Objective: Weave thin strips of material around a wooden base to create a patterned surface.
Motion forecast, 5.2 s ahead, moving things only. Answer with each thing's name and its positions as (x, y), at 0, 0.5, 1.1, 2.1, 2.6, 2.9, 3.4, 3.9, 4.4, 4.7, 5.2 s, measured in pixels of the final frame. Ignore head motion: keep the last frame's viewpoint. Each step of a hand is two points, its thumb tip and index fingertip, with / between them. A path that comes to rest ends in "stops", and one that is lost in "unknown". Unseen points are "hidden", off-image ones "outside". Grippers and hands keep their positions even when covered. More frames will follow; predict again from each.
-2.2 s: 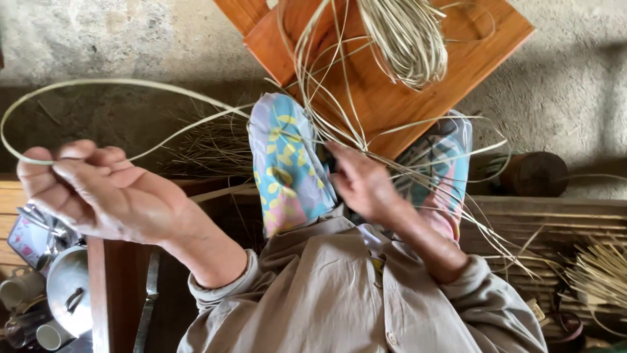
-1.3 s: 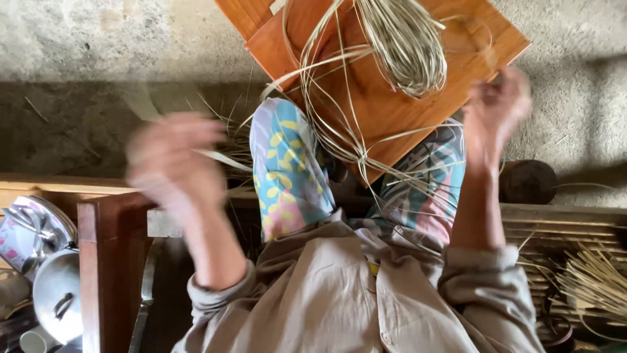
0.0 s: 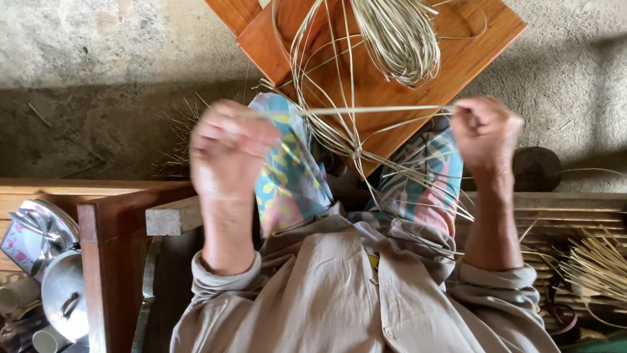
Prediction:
long pale fibre strip: (367, 110) (300, 26) (316, 37) (386, 154) (385, 154) (360, 179) (370, 180) (408, 171) (458, 123) (334, 106) (367, 61)
left hand: (238, 125)/(235, 132) (183, 111)/(173, 115) (361, 163)/(360, 156) (284, 39)/(287, 47) (240, 32)/(235, 55) (309, 95)/(300, 92) (360, 186)/(361, 182) (336, 172)/(337, 177) (347, 183)/(352, 178) (347, 185)/(351, 181) (342, 170)/(343, 171)
right hand: (461, 108)/(454, 111) (476, 122)/(472, 126) (361, 166)/(360, 169) (528, 268)/(519, 268) (536, 229)/(537, 245) (425, 185)/(423, 175) (371, 192)/(369, 186) (464, 158)/(460, 163) (372, 159)/(376, 139) (368, 135)/(364, 134) (473, 72)/(479, 50)

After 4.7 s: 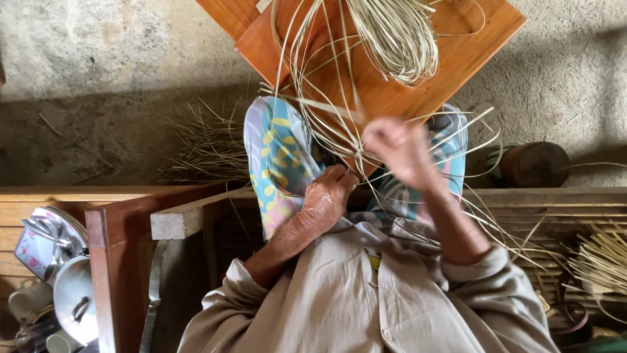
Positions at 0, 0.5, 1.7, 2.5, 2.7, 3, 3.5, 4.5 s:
long pale fibre strip: (333, 110) (366, 62) (343, 79) (457, 57) (445, 76) (444, 66) (443, 70) (380, 43)
left hand: (348, 188)/(352, 184) (343, 173)/(344, 174) (355, 151)/(354, 148) (352, 153)/(350, 151) (348, 153)/(348, 151) (351, 154)/(349, 152) (351, 154)/(350, 153) (352, 157)/(351, 156)
right hand: (367, 137)/(364, 136) (475, 70)/(480, 48) (421, 134)/(447, 89) (585, 64)/(582, 67) (484, 79)/(485, 83) (442, 96)/(446, 103) (440, 127)/(452, 94) (407, 111)/(401, 102)

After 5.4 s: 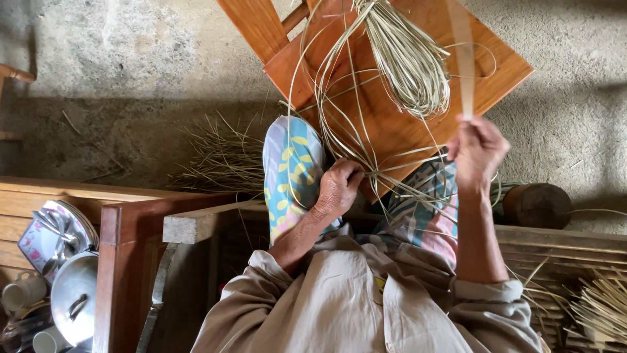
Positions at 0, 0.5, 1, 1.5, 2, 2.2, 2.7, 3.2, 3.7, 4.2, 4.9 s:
long pale fibre strip: (464, 64) (398, 98) (385, 86) (394, 97) (405, 109) stops
right hand: (465, 124)/(462, 119) (430, 140)/(424, 133) (428, 140)/(421, 134) (418, 93)/(436, 67) (374, 177)/(381, 172) (374, 181)/(379, 178) (372, 179)/(373, 184) (374, 172)/(373, 171) (483, 129)/(452, 111) (386, 166)/(378, 158) (415, 151)/(409, 139)

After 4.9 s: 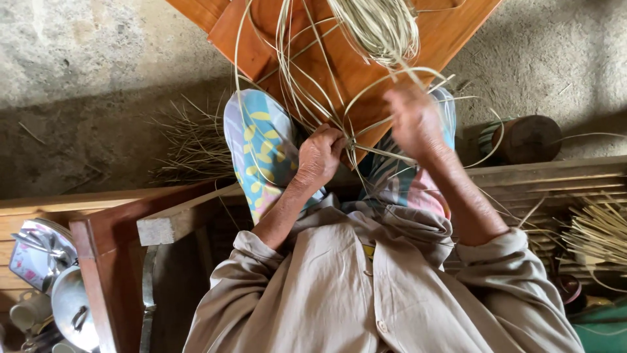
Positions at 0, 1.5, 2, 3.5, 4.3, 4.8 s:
partly woven bunch of strips: (351, 143) (355, 149) (354, 146) (350, 131) stops
left hand: (347, 141)/(343, 143) (350, 137)/(342, 147) (349, 137)/(340, 146) (349, 126)/(343, 126) (345, 111)/(340, 114) (350, 123)/(331, 121)
right hand: (394, 110)/(386, 98) (357, 152)/(364, 153) (351, 165)/(355, 165) (349, 151)/(354, 148) (346, 148)/(346, 134) (348, 146)/(346, 136)

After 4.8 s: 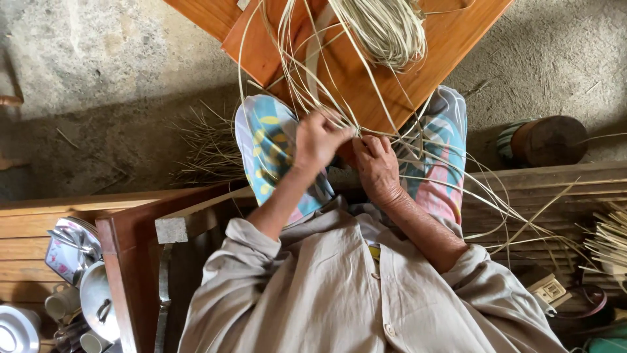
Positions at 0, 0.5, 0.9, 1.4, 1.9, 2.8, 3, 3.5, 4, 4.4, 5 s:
left hand: (356, 125)/(337, 122) (358, 131)/(341, 137) (356, 132)/(345, 130) (352, 127)/(346, 126) (356, 131)/(342, 133) (364, 124)/(365, 115) (345, 112)/(345, 108) (342, 116)/(340, 117) (346, 127)/(336, 129) (345, 137)/(334, 139) (351, 141)/(344, 143)
right hand: (354, 147)/(351, 137) (352, 148)/(350, 140) (352, 114)/(362, 118) (353, 131)/(346, 123) (346, 152)/(347, 142) (349, 153)/(349, 148) (349, 152)/(347, 143) (350, 151)/(348, 142) (349, 151)/(348, 143) (352, 149)/(351, 142) (354, 148)/(351, 142)

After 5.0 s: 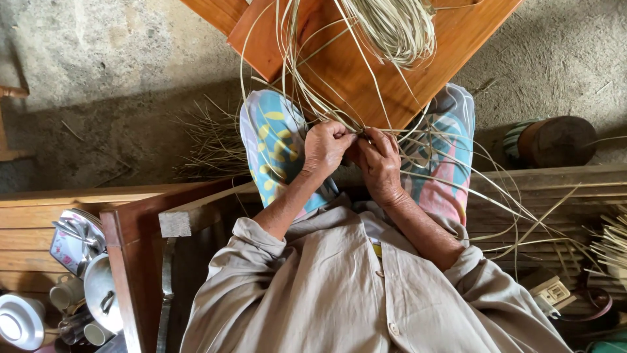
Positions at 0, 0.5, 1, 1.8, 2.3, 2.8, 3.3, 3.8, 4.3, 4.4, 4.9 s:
partly woven bunch of strips: (359, 132) (359, 130) (359, 128) (360, 127) (361, 126) (355, 119) (359, 124) (355, 126) (354, 126) (360, 126) (365, 132)
left hand: (356, 139)/(349, 140) (354, 137)/(347, 136) (355, 130)/(352, 132) (353, 124)/(349, 122) (358, 129)/(352, 128) (360, 130)/(352, 128) (357, 128)/(354, 128) (356, 130)/(356, 128) (360, 128)/(356, 126) (361, 127)/(354, 126) (357, 131)/(356, 131)
right hand: (359, 145)/(356, 139) (359, 144)/(359, 137) (362, 143)/(359, 129) (362, 143)/(358, 130) (363, 143)/(361, 129) (360, 130)/(355, 121) (357, 145)/(358, 142) (356, 143)/(356, 135) (350, 152)/(353, 146) (356, 153)/(362, 145) (370, 147)/(373, 139)

